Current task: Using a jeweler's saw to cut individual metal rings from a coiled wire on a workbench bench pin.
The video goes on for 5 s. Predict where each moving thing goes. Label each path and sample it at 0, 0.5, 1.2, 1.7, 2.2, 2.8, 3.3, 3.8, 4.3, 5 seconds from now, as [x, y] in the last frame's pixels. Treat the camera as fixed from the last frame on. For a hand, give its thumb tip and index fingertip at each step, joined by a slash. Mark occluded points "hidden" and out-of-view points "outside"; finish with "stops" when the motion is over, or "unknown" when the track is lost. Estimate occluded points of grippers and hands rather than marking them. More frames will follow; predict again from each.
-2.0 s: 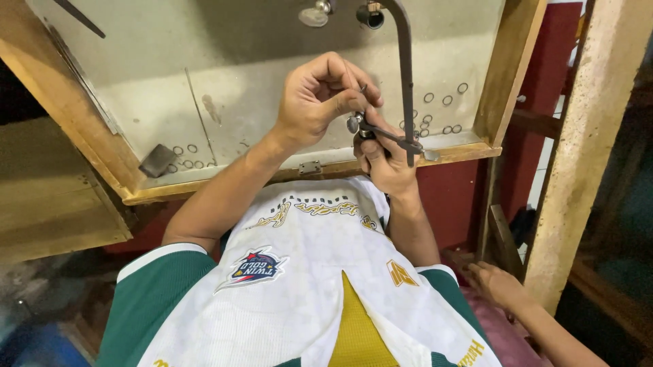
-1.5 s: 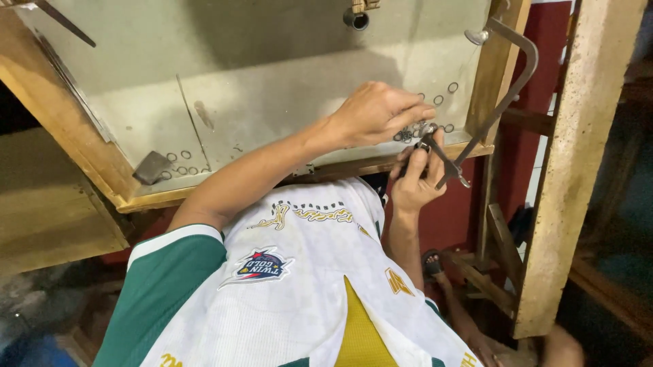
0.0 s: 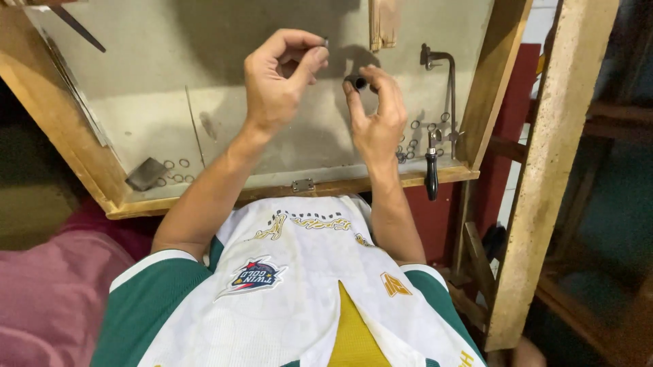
dark wire coil: [355, 82] [364, 112] [375, 141] [377, 147] [377, 152] [378, 155] [377, 154] [378, 155] [370, 145] [363, 122]
left hand: [324, 51]/[322, 45] [344, 109]/[344, 101] [349, 143]/[351, 134] [349, 150]/[353, 140] [346, 154]/[352, 149] [346, 154]/[353, 154] [343, 157]/[349, 153] [341, 157]/[345, 156] [343, 147]/[344, 144] [338, 128]/[335, 122]
right hand: [350, 85]/[363, 72] [375, 122]/[373, 104] [363, 149]/[371, 128] [365, 154]/[372, 132] [364, 160]/[370, 137] [362, 165]/[370, 139] [363, 162]/[370, 135] [362, 163]/[378, 144] unknown

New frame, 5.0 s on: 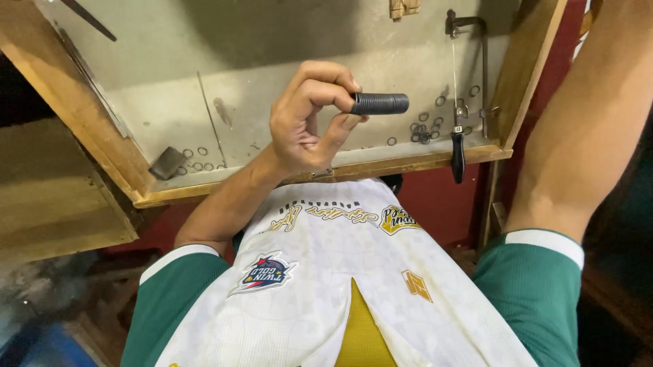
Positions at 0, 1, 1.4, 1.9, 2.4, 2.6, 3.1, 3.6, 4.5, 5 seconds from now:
dark wire coil: [380, 104] [397, 116] [398, 125] [399, 106] [400, 104] [400, 103] [398, 102] [397, 99] [384, 82] [383, 104]
long thin metal rod: hidden [500, 221] [484, 227] [484, 221] [492, 222] [492, 222] [490, 224] [487, 224] [440, 224] hidden
left hand: [352, 112]/[348, 106] [364, 133]/[361, 123] [376, 145]/[370, 141] [376, 121]/[371, 113] [370, 121]/[368, 109] [370, 121]/[368, 108] [369, 120]/[367, 107] [370, 116]/[367, 107] [361, 99]/[360, 93] [363, 102]/[360, 96]

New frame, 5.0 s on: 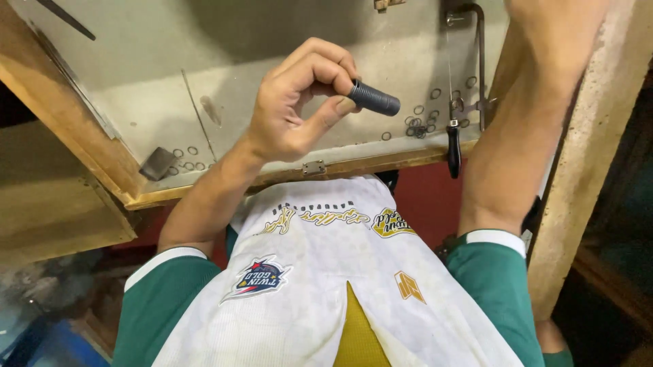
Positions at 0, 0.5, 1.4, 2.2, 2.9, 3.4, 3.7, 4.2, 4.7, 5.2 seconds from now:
dark wire coil: [373, 99] [364, 129] [354, 136] [356, 137] [365, 125] [368, 125] [367, 123] [359, 132] stops
left hand: [352, 98]/[349, 91] [350, 113]/[350, 109] [340, 126]/[349, 122] [342, 129]/[351, 124] [356, 113]/[363, 112] [362, 111]/[367, 110] [363, 110]/[364, 109] [352, 121]/[358, 117] [346, 125]/[354, 121] [345, 127]/[351, 120]

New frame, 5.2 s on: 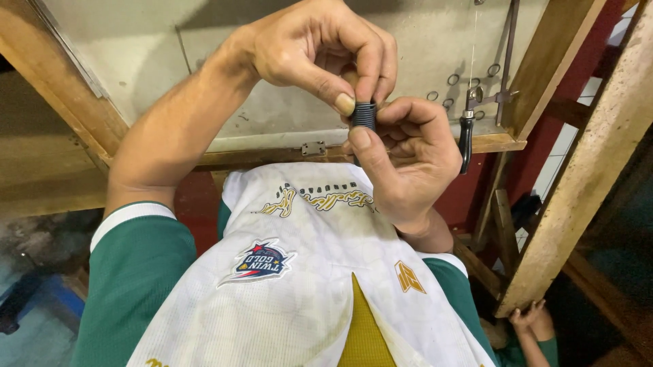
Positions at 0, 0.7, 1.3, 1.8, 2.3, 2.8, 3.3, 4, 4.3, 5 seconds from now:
jeweler's saw: [490, 87] [490, 87] [490, 87] [490, 87] [490, 87] [490, 87] [560, 123] [537, 29] [542, 11] [540, 11]
dark wire coil: [363, 121] [364, 118] [372, 109] [396, 90] [415, 74] [368, 34] [384, 14] outside outside outside
left hand: [351, 112]/[359, 103] [354, 108]/[363, 99] [365, 93]/[365, 83] unknown
right hand: [358, 127]/[385, 120] [362, 122]/[387, 115] [377, 108]/[390, 96] [398, 98]/[411, 80] [412, 85]/[412, 60] [462, 108]/[490, 111] [432, 119]/[445, 103] [393, 10]/[412, 14] [399, 1]/[415, 3] outside/[414, 0]

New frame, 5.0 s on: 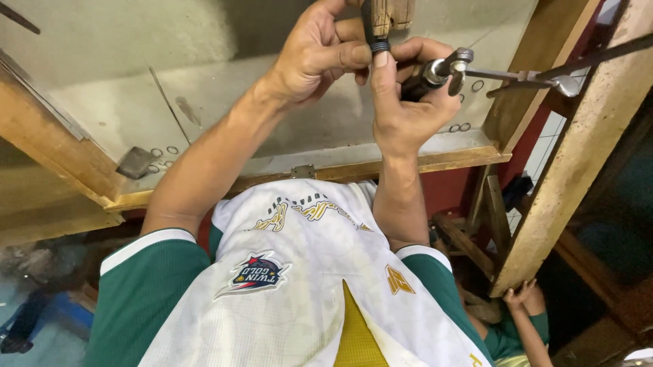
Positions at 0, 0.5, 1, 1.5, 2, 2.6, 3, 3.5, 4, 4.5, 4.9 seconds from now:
jeweler's saw: [525, 77] [532, 93] [525, 93] [528, 81] [499, 99] [428, 87] [425, 92] [432, 87] [410, 75] [433, 80] [440, 75]
left hand: [369, 54]/[376, 8] [373, 51]/[370, 20] [372, 47]/[361, 32] [373, 47]/[351, 27] [373, 47]/[369, 12] [371, 43]/[384, 0] [374, 44]/[385, 6] [374, 42]/[378, 4] [371, 39]/[373, 11] [366, 36]/outside [368, 38]/[376, 2]
right hand: [385, 51]/[399, 54] [388, 50]/[403, 52] [391, 48]/[403, 47] [390, 49]/[405, 48] [416, 108]/[425, 60] [397, 109]/[401, 74] [395, 111]/[401, 80] [402, 103]/[403, 69] [410, 100]/[416, 70] [408, 101]/[408, 71] [419, 93]/[419, 66]

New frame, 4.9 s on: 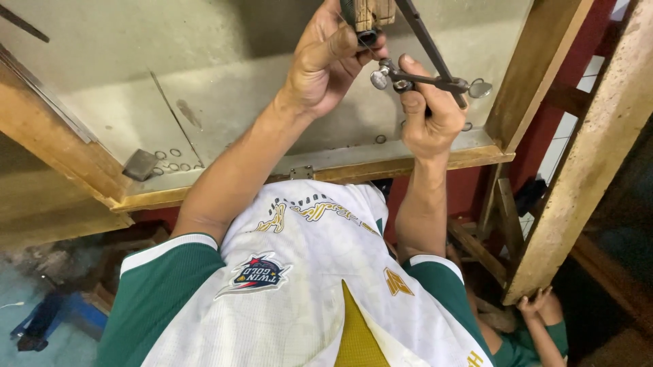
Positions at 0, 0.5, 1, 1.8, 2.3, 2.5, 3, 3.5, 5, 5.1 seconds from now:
jeweler's saw: [431, 71] [434, 69] [409, 68] [410, 71] [408, 71] [408, 72] [423, 87] [429, 83] [388, 109] [389, 108]
left hand: [356, 36]/[365, 1] [361, 42]/[375, 7] [355, 47]/[368, 16] [354, 44]/[361, 14] [354, 43]/[359, 14] [354, 42]/[362, 11] [349, 34]/[359, 7] [357, 37]/[359, 10] [362, 32]/[354, 1] [361, 32]/[355, 1]
right hand: [411, 91]/[412, 64] [410, 94]/[407, 63] [403, 97]/[406, 67] [402, 99]/[403, 69] [399, 99]/[402, 72] [401, 101]/[404, 72] [390, 110]/[393, 81] [383, 111]/[380, 84] [368, 134]/[382, 110] [368, 135]/[382, 111]

